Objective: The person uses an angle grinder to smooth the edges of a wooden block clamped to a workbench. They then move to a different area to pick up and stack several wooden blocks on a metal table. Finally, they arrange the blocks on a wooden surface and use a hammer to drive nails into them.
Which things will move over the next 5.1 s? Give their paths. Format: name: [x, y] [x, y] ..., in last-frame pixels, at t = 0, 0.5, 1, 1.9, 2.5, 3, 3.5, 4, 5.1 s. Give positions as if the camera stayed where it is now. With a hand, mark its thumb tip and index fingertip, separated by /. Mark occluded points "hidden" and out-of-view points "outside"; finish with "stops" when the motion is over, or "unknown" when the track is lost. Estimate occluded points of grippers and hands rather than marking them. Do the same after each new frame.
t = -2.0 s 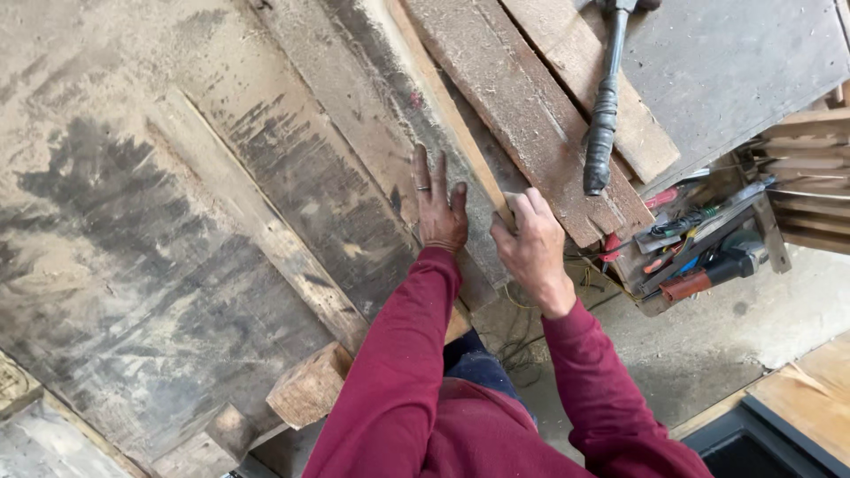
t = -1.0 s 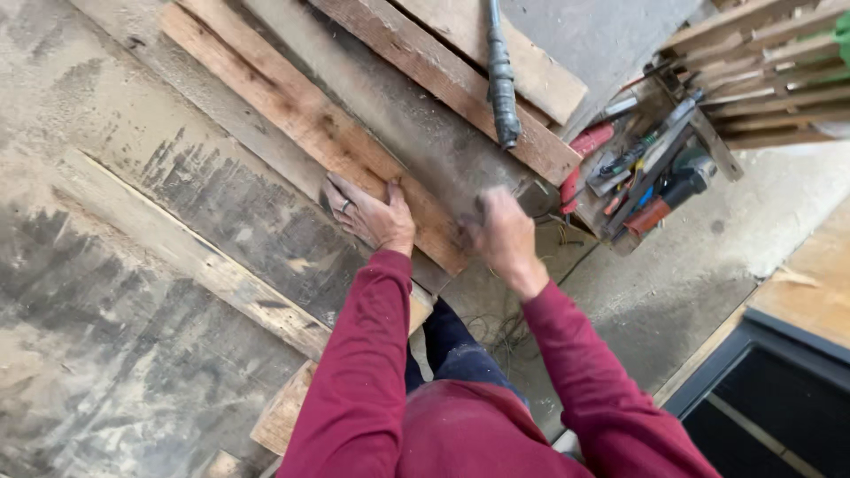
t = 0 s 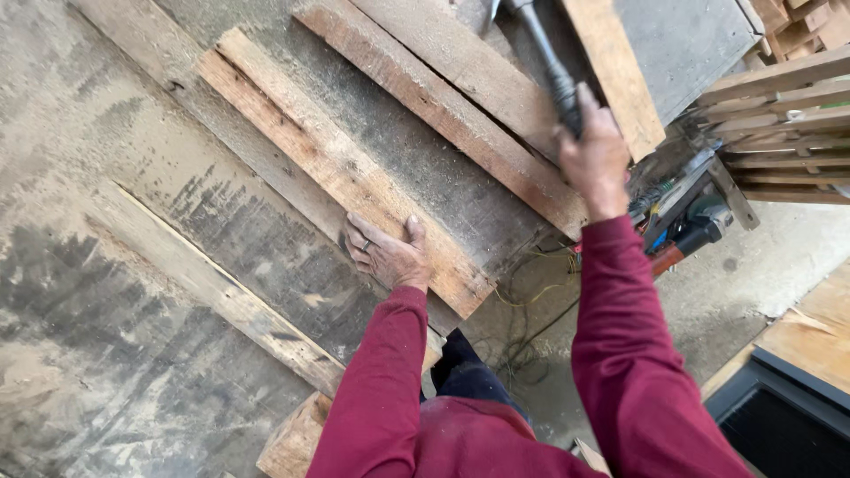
claw hammer: [549, 56] [567, 100] [567, 100] [567, 100] [567, 100] [567, 100] [567, 100] hidden hidden
reddish cracked wooden plank: [343, 170] [339, 170] [344, 175] [283, 202] [272, 205] [308, 140] [308, 140] hidden hidden
pale wooden plank: [458, 64] [450, 86] [417, 104] [328, 260] [227, 267] [278, 207] [279, 248] [269, 472] [318, 435]
grey stained wooden plank: hidden hidden hidden hidden [250, 258] [260, 190] [277, 213] hidden hidden
long reddish-brown plank: [438, 113] [426, 130] [516, 268] stops
wooden block: [432, 348] [432, 348] [432, 348] [432, 348] [432, 348] [393, 358] [386, 358] stops
left hand: [417, 216]/[347, 215] [416, 224]/[348, 223] [417, 216]/[347, 218] [304, 280]/[262, 247] [232, 285]/[203, 243] [308, 239]/[279, 174] [292, 271]/[275, 225] outside/[257, 452] [342, 459]/[299, 437]
right hand: [562, 133]/[588, 88] [478, 125]/[505, 78] [455, 167]/[471, 143] [344, 337]/[345, 279] outside/[236, 442] [338, 362]/[336, 337] [438, 231]/[472, 200] [410, 351]/[415, 334] [437, 354]/[440, 338]

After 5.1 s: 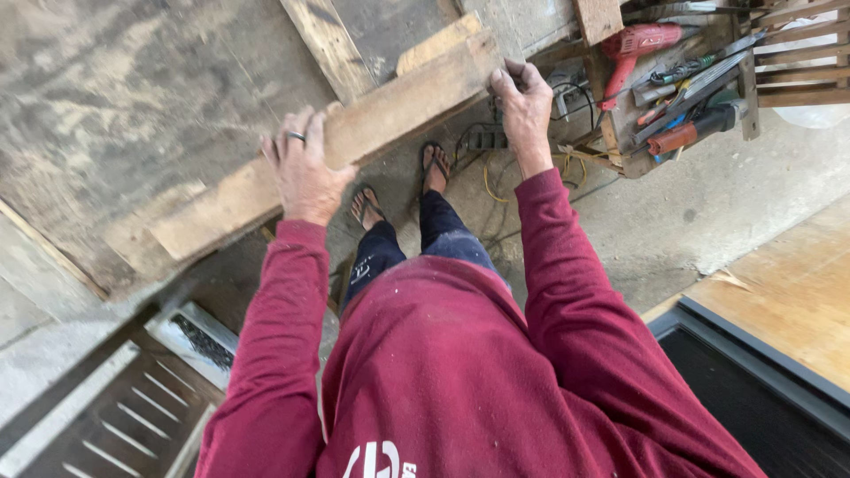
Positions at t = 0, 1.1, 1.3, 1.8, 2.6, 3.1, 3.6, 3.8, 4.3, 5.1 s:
pale wooden plank: [332, 143] [360, 99] [363, 94] [320, 134] [285, 180] [283, 189] [283, 190] [285, 191] [297, 208] [297, 208]
left hand: [357, 172]/[321, 114] [233, 233]/[195, 184] [199, 251]/[164, 200] [463, 142]/[448, 81] [474, 97]/[477, 34] [477, 95]/[480, 36] [477, 97]/[479, 35] [478, 97]/[480, 36] [612, 26]/outside outside
right hand: [496, 72]/[500, 62] [506, 69]/[507, 61] [505, 64]/[506, 58] [495, 89]/[506, 63] [499, 88]/[504, 62] [506, 78]/[505, 58] [505, 78]/[503, 61] [504, 79]/[501, 61] outside outside

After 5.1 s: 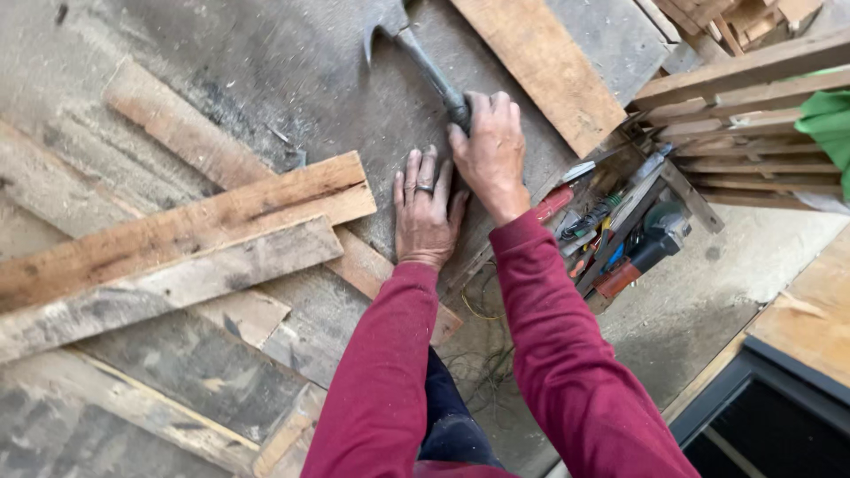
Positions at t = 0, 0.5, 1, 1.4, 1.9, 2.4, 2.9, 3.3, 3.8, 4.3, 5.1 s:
claw hammer: [428, 69] [413, 433] outside outside outside outside outside outside outside outside outside
left hand: [464, 191]/[445, 157] [429, 222]/[437, 197] outside outside outside outside outside outside outside outside outside
right hand: [453, 128]/[468, 92] [401, 455]/[411, 438] outside outside outside outside outside outside outside outside outside

